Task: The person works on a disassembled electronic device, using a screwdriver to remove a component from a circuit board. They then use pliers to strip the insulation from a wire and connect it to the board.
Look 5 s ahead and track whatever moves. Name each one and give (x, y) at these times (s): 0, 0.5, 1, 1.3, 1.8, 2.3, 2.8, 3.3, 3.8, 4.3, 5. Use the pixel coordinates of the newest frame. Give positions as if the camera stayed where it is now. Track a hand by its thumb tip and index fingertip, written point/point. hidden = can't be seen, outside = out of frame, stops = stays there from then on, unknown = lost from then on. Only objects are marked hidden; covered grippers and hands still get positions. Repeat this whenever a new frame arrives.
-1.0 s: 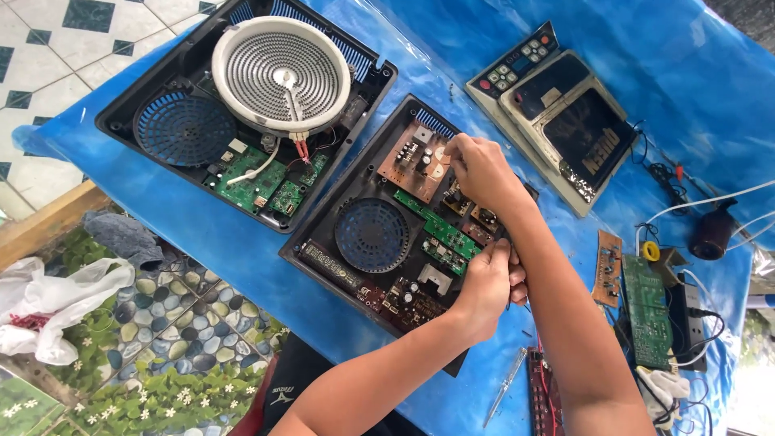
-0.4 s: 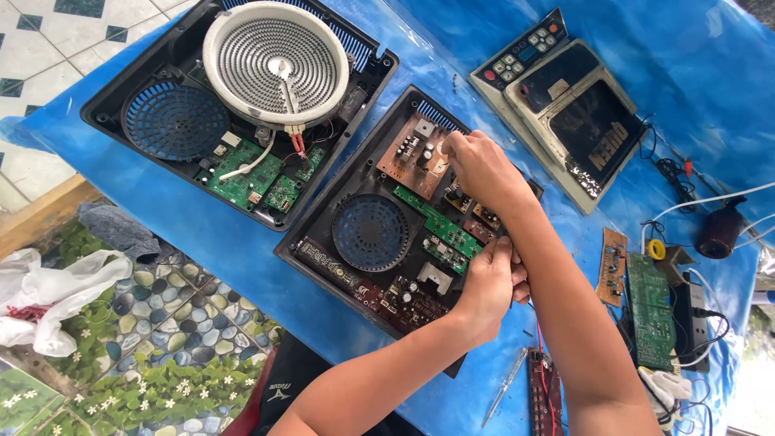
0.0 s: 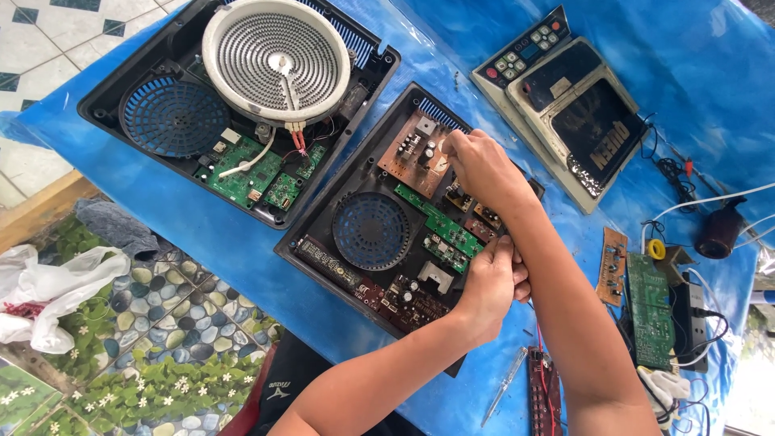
right hand: (450, 163)/(449, 155) (453, 162)/(452, 156) (452, 161)/(450, 156) (450, 161)/(449, 156) (444, 162)/(444, 156) (444, 164)/(443, 154) (449, 166)/(446, 158) (445, 171)/(442, 164) (446, 179)/(434, 172) (453, 181)/(435, 167) (495, 283)/(506, 248)

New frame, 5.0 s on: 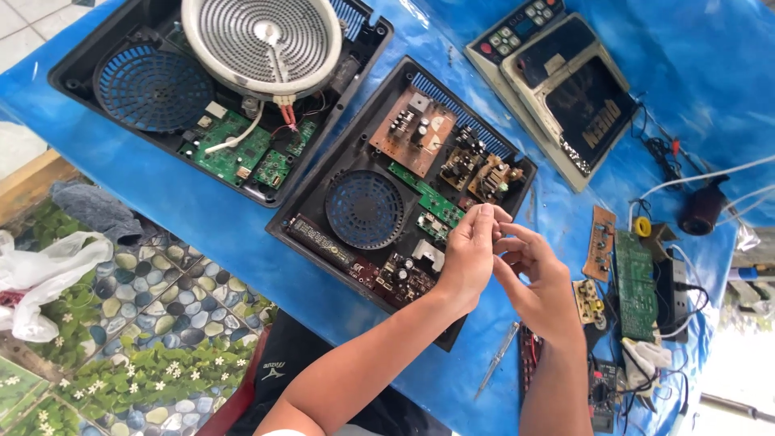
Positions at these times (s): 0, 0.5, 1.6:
small screw: hidden (499, 226) (524, 151)
left hand: (486, 211)/(508, 224) (483, 201)/(511, 201) (293, 213)/(290, 193)
right hand: (489, 260)/(501, 225) (504, 232)/(502, 227) (527, 159)/(528, 146)

